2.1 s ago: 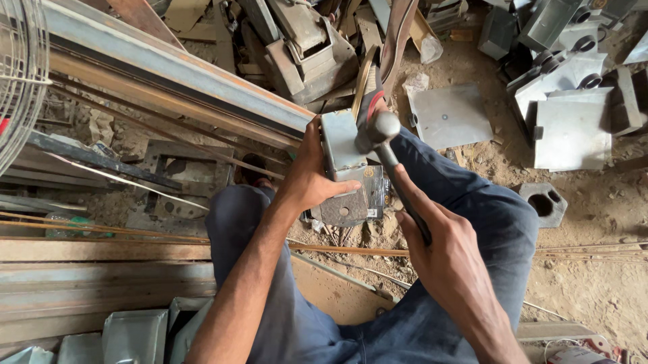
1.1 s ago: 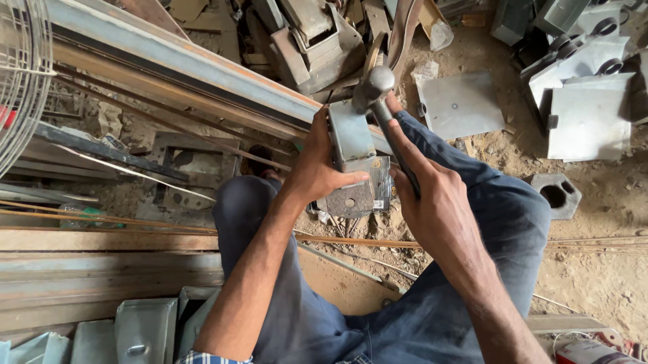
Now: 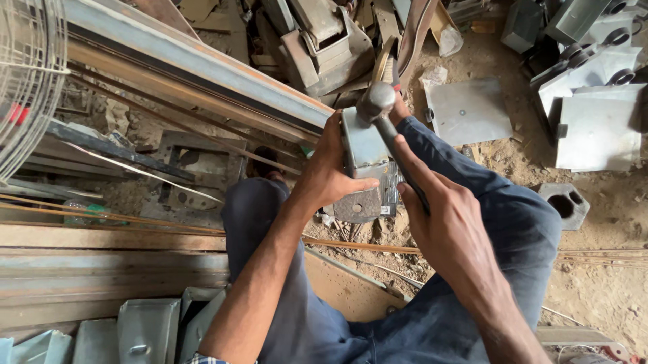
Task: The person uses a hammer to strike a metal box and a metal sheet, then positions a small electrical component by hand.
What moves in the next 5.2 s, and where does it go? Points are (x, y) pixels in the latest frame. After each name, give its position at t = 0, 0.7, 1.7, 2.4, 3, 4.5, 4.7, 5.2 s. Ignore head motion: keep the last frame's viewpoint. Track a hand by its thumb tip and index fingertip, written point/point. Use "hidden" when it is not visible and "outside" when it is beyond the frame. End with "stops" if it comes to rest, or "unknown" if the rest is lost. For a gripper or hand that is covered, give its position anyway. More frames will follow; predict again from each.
steel hammer with dark handle: (388, 131) (394, 167) (380, 123) (382, 141) (381, 151) (387, 164) (388, 166) (392, 167)
right hand: (403, 186)/(399, 129) (408, 228)/(406, 172) (394, 182)/(388, 121) (380, 195)/(389, 148) (378, 202)/(385, 161) (382, 200)/(390, 170) stops

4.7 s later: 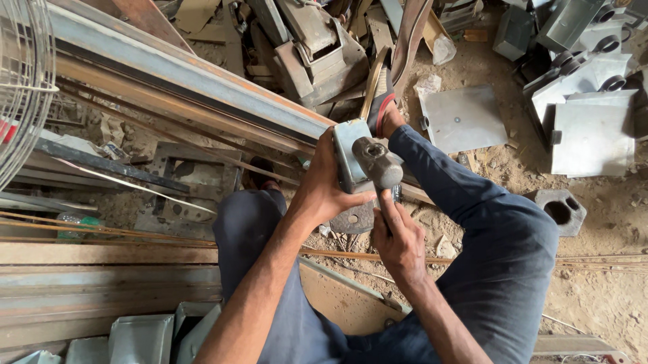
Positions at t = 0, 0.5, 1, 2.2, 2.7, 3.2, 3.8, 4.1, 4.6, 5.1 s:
steel hammer with dark handle: (383, 180) (386, 180) (427, 207) (440, 217) (442, 221) (434, 216) (411, 173) (389, 178) (382, 224) (377, 222)
galvanized sheet-metal box: (351, 158) (354, 157) (354, 158) (319, 203) (328, 179) (327, 182) (326, 182) (321, 181) (318, 181) (315, 181)
left hand: (375, 195)/(341, 124) (376, 196)/(342, 124) (375, 196)/(332, 125) (315, 172)/(291, 165) (321, 176)/(319, 155) (325, 171)/(332, 154) (327, 167)/(332, 152) (322, 175)/(330, 151) (324, 172)/(329, 152) (318, 173)/(324, 154)
right hand: (377, 214)/(385, 188) (380, 212)/(388, 188) (414, 230)/(438, 207) (446, 224)/(422, 237) (457, 222)/(426, 232) (434, 218)/(419, 233) (404, 191)/(408, 196) (385, 199)/(394, 195) (377, 244)/(387, 229) (372, 245)/(385, 229)

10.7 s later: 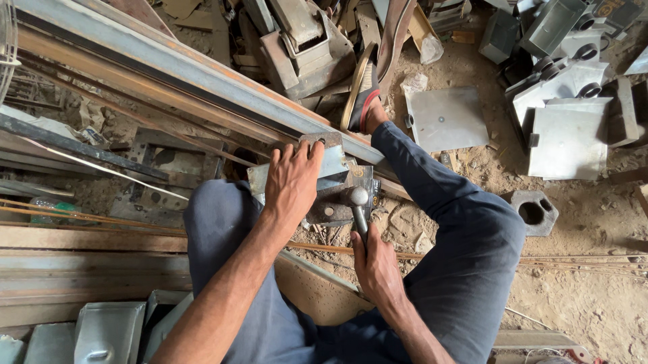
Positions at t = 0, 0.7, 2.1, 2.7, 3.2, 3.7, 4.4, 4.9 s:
left hand: (304, 170)/(312, 148) (303, 170)/(312, 146) (303, 162)/(302, 133) (299, 156)/(303, 142) stops
right hand: (353, 240)/(366, 225) (353, 240)/(366, 225) (351, 240)/(367, 226) (352, 237)/(365, 224) (352, 238)/(364, 228) (352, 242)/(366, 226) (353, 241)/(361, 234) (358, 234)/(359, 240)

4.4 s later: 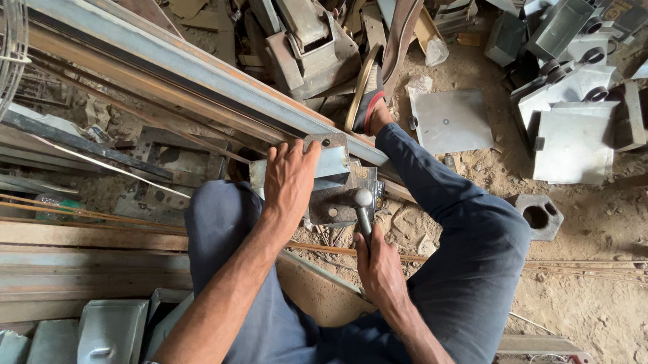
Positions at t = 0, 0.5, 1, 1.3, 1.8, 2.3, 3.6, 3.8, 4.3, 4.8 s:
steel hammer with dark handle: (363, 218) (366, 214) (380, 190) (369, 200) (361, 181) (352, 188) (358, 186) (362, 173) (356, 166) (359, 218)
right hand: (357, 240)/(365, 234) (363, 234)/(363, 239) (371, 210)/(377, 215) (362, 220)/(371, 214) (355, 202)/(365, 203) (347, 211)/(365, 196) (349, 211)/(368, 193) (359, 197)/(370, 203) (353, 195)/(370, 178) (356, 239)/(359, 252)

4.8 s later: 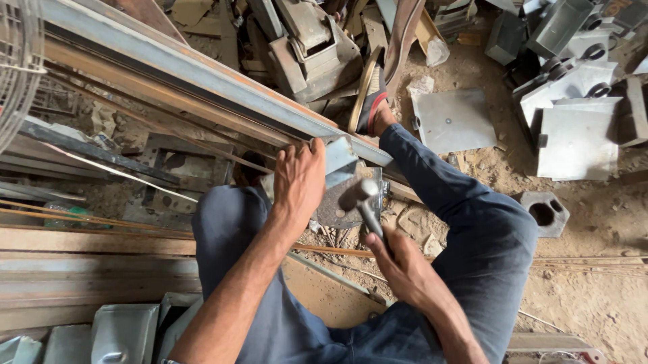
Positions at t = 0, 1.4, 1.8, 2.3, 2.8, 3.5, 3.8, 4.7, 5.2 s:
steel hammer with dark handle: (370, 217) (375, 158) (374, 185) (364, 224) (391, 225) (395, 225) (394, 233) stops
galvanized sheet-metal box: (319, 168) (325, 173) (326, 172) (329, 171) (331, 169) (347, 179) (325, 162) (324, 172) (325, 172)
left hand: (319, 164)/(313, 143) (323, 143)/(325, 121) (320, 142)/(324, 125) (323, 144)/(325, 125) (347, 168)/(328, 138) (360, 185)/(334, 136) (340, 175)/(309, 131) (320, 174)/(314, 165) (320, 170)/(314, 167)
right hand: (367, 239)/(371, 251) (371, 182)/(378, 182) (371, 212)/(385, 191) (365, 240)/(369, 238) (399, 237)/(379, 253) (402, 225)/(385, 240) (397, 230)/(385, 244) stops

